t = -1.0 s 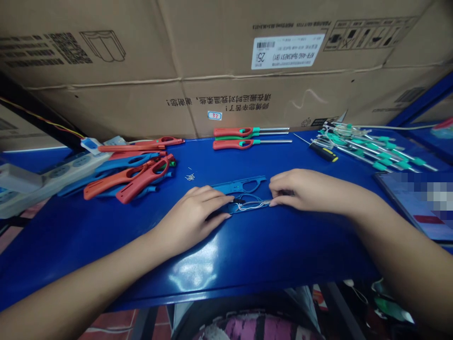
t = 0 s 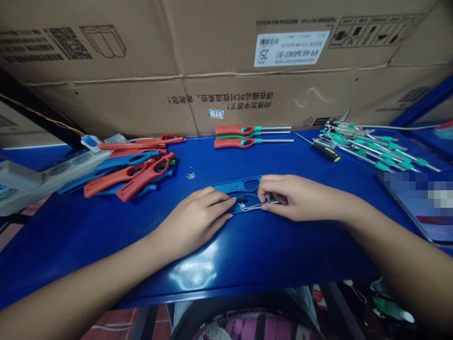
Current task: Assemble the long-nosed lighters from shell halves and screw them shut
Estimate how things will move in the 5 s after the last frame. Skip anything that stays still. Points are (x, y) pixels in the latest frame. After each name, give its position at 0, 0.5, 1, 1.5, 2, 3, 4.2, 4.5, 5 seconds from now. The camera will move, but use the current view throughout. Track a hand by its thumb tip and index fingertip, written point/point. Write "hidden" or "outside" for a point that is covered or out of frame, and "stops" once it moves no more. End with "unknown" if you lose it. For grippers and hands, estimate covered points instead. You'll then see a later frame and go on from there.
left hand: (232, 216)/(239, 202) (231, 217)/(237, 204) (234, 218)/(242, 203) (235, 220)/(246, 207) (235, 221)/(247, 213) (235, 221)/(246, 213) (232, 218)/(246, 210) (232, 218)/(245, 211) (228, 219)/(251, 210)
right hand: (267, 207)/(265, 205) (270, 208)/(265, 207) (254, 204)/(252, 201) (254, 205)/(257, 208) (258, 213)/(257, 211) (251, 210)/(259, 211) (265, 213)/(263, 213) (276, 211)/(262, 210) (268, 213)/(257, 211)

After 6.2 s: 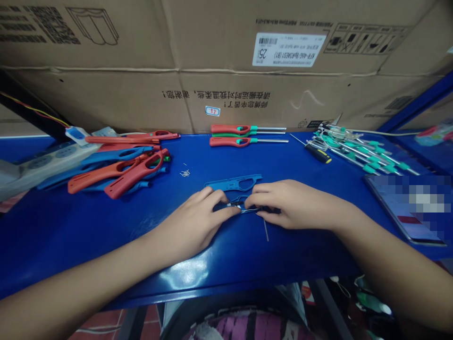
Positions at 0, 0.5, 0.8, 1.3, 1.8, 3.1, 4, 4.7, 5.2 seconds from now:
blue lighter shell base half: (236, 203) (236, 203) (237, 203) (235, 204) (234, 205) (234, 205) (234, 204) (228, 207) (227, 209)
small green plastic trigger: hidden hidden hidden hidden hidden hidden (266, 175) (236, 202) (235, 203)
left hand: (225, 217)/(243, 211) (226, 217)/(242, 211) (225, 217)/(243, 211) (220, 216)/(242, 211) (220, 216)/(236, 210) (223, 217)/(235, 212) (226, 215)/(233, 203) stops
right hand: (262, 213)/(249, 213) (263, 215)/(248, 214) (262, 217)/(247, 214) (304, 140)/(299, 136) (333, 147)/(335, 146) (328, 144)/(321, 136) (271, 180)/(278, 181) (247, 203)/(246, 205) (248, 206)/(249, 209)

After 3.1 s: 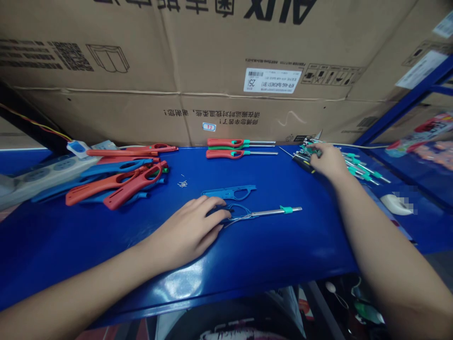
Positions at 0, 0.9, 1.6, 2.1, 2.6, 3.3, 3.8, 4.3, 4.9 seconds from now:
small green plastic trigger: hidden (259, 184) (231, 210) (231, 212) (234, 213) (234, 216) (235, 215) stops
left hand: (219, 225)/(230, 220) (223, 223)/(229, 211) (224, 224)/(226, 212) (224, 223)/(226, 212) (225, 226)/(233, 211) (207, 230)/(232, 213) (206, 229)/(233, 213) (207, 225)/(236, 211) (209, 225)/(236, 210)
right hand: (312, 156)/(306, 149) (263, 189)/(269, 190) (242, 211)/(241, 213) (243, 213)/(244, 217) (244, 217)/(246, 219) (292, 154)/(286, 148) (308, 159)/(305, 159) (309, 161)/(307, 161) (309, 152)/(308, 155)

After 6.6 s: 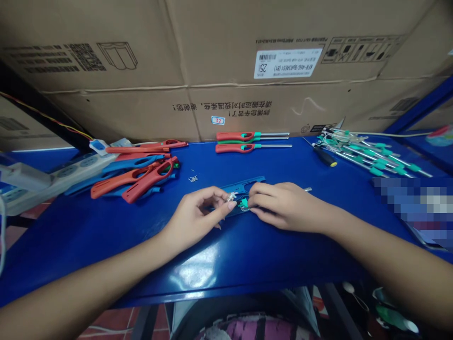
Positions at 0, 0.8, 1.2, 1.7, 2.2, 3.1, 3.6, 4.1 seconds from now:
clear gas tank with white valve: (224, 202) (226, 206) (230, 208) stops
left hand: (237, 204)/(232, 204) (237, 208)/(234, 210) (239, 212)/(236, 209) stops
right hand: (255, 210)/(252, 209) (248, 210)/(247, 211) (246, 207)/(243, 212) (246, 205)/(243, 209) (246, 206)/(248, 209) stops

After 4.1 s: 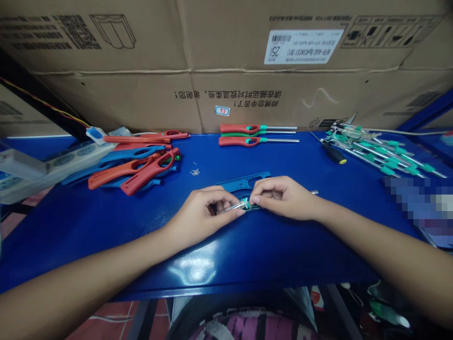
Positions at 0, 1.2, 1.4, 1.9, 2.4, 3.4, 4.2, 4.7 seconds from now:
left hand: (243, 211)/(240, 208) (244, 212)/(242, 211) (245, 212)/(243, 211) (246, 210)/(242, 212) (245, 212)/(239, 206) (240, 208)/(239, 199) (229, 209)/(233, 207) (229, 210)/(229, 211)
right hand: (251, 202)/(254, 206) (250, 203)/(253, 210) (249, 204)/(252, 210) (246, 202)/(252, 208) (246, 203)/(252, 206) (247, 197)/(251, 200) (254, 196)/(242, 192) (256, 219)/(235, 210)

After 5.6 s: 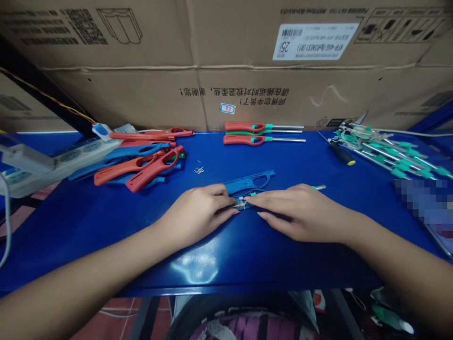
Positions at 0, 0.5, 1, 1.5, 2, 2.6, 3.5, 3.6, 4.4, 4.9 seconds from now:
blue lighter shell cover half: (248, 181) (248, 181) (248, 181) (248, 181) (248, 181) (247, 181) (245, 192) (246, 194) (248, 200) (248, 200)
left hand: (236, 210)/(237, 208) (235, 210)/(237, 203) (242, 219)/(256, 207) (241, 220)/(255, 206) (241, 220)/(256, 206) (234, 216)/(257, 206) (234, 203)/(243, 188) (235, 205)/(243, 190) (240, 211)/(244, 196) (240, 213)/(244, 198)
right hand: (264, 216)/(245, 207) (268, 202)/(261, 200) (267, 204)/(264, 204) (269, 201)/(264, 205) (268, 204)/(263, 206) (270, 197)/(262, 196) (265, 193)/(257, 182) (264, 199)/(256, 185) (261, 208)/(256, 194) (260, 209)/(255, 193)

